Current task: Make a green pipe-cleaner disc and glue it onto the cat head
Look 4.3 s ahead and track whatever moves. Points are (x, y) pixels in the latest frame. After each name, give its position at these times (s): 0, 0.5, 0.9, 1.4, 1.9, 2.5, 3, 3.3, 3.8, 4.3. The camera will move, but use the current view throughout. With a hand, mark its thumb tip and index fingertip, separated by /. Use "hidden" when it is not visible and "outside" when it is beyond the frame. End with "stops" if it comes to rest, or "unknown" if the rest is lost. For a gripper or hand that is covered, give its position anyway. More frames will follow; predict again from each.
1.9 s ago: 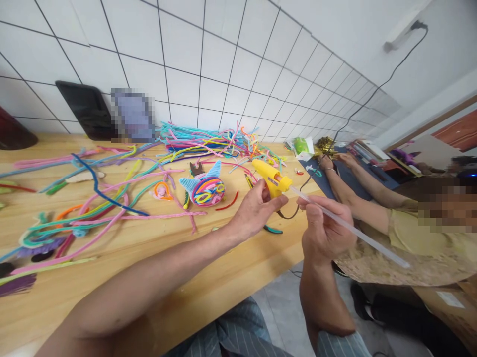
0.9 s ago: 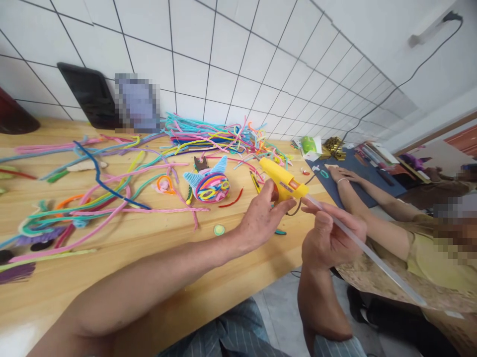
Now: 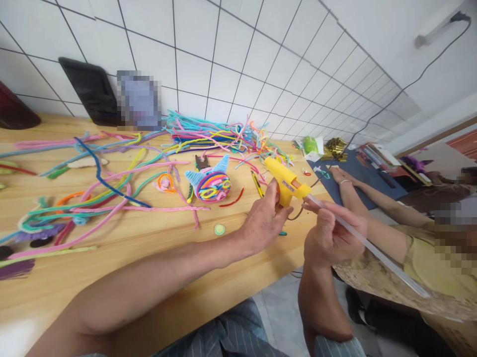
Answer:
yellow hot glue gun: (286, 180) (286, 179) (286, 179) (287, 181) (285, 182) (287, 182) (281, 183) (279, 180) (288, 176) (267, 189)
translucent glue stick: (365, 243) (363, 240) (365, 241) (367, 244) (361, 238) (372, 236) (323, 202) (304, 208) hidden hidden
left hand: (291, 208)/(286, 182) (291, 208)/(287, 187) (291, 208)/(287, 190) (290, 208)/(287, 194) (293, 208)/(286, 192) (295, 208)/(285, 195) (288, 205)/(280, 194) (287, 200)/(280, 192) (283, 201)/(287, 183) (231, 229)/(236, 223)
right hand: (320, 206)/(320, 202) (319, 205)/(320, 201) (320, 203)/(319, 200) (320, 206)/(322, 202) (320, 205)/(319, 199) (335, 210)/(332, 203) (318, 194)/(318, 208) (305, 196)/(303, 196) (275, 186)/(271, 186) (260, 200)/(255, 190)

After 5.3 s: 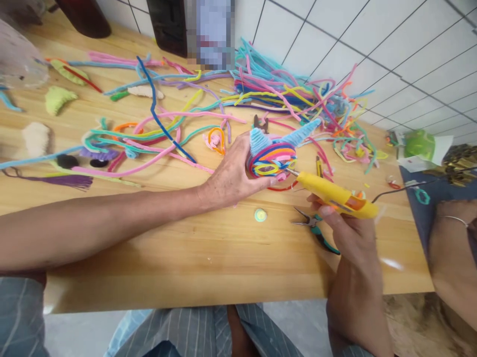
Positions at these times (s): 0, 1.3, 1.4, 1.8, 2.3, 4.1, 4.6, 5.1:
yellow hot glue gun: (337, 196) (336, 195) (337, 195) (337, 196) (338, 196) (409, 193) (401, 196) (401, 196)
right hand: (315, 205)/(312, 198) (315, 203)/(311, 200) (315, 203)/(311, 201) (315, 203)/(314, 208) (316, 203)/(313, 205) (403, 186)/(405, 185) (400, 197)/(420, 201) (307, 221)/(309, 212)

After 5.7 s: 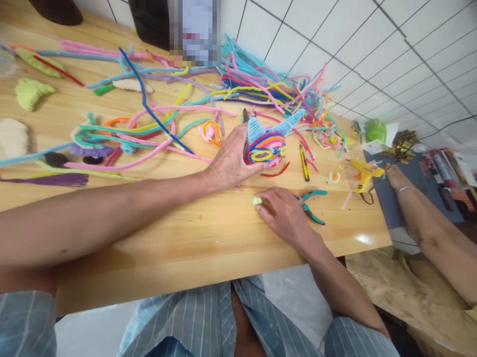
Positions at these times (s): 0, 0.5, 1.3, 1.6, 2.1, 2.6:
light green pipe-cleaner disc: (256, 201) (292, 167) (279, 153) (277, 152) (279, 152) hidden
right hand: (260, 203)/(256, 199) (290, 171)/(294, 167) (278, 156)/(279, 153) (277, 156)/(279, 153) (276, 158)/(282, 148) (284, 163)/(293, 149)

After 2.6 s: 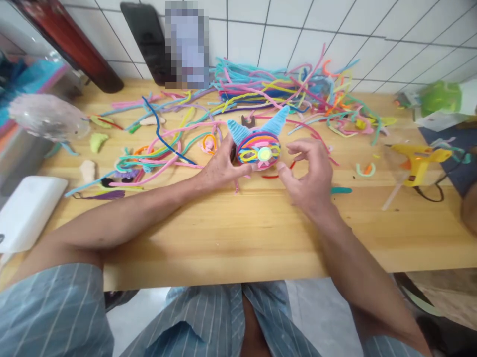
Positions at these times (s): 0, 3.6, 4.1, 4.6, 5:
pipe-cleaner cat head: hidden hidden hidden (259, 148) (256, 136)
light green pipe-cleaner disc: hidden (267, 157) (267, 153) (266, 151) (262, 138)
right hand: (279, 163)/(284, 147) (266, 162)/(262, 149) (275, 162)/(279, 144) (268, 164)/(274, 143) (265, 154)/(268, 135)

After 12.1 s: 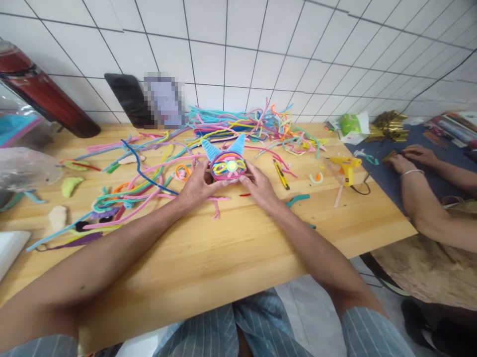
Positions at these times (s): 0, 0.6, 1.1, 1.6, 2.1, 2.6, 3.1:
light green pipe-cleaner disc: (232, 167) (234, 172) (238, 166) (239, 165) stops
left hand: (233, 182)/(223, 167) (234, 186)/(222, 163) (233, 182)/(224, 163) (232, 181)/(223, 165) (234, 183)/(225, 161) (223, 176)/(206, 149) (220, 180)/(209, 158)

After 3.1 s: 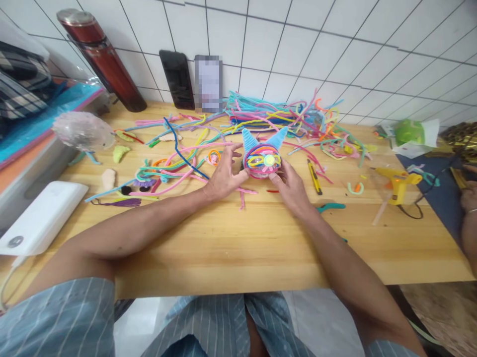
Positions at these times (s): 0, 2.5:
pipe-cleaner cat head: (263, 160) (254, 153)
light green pipe-cleaner disc: (269, 160) (258, 156)

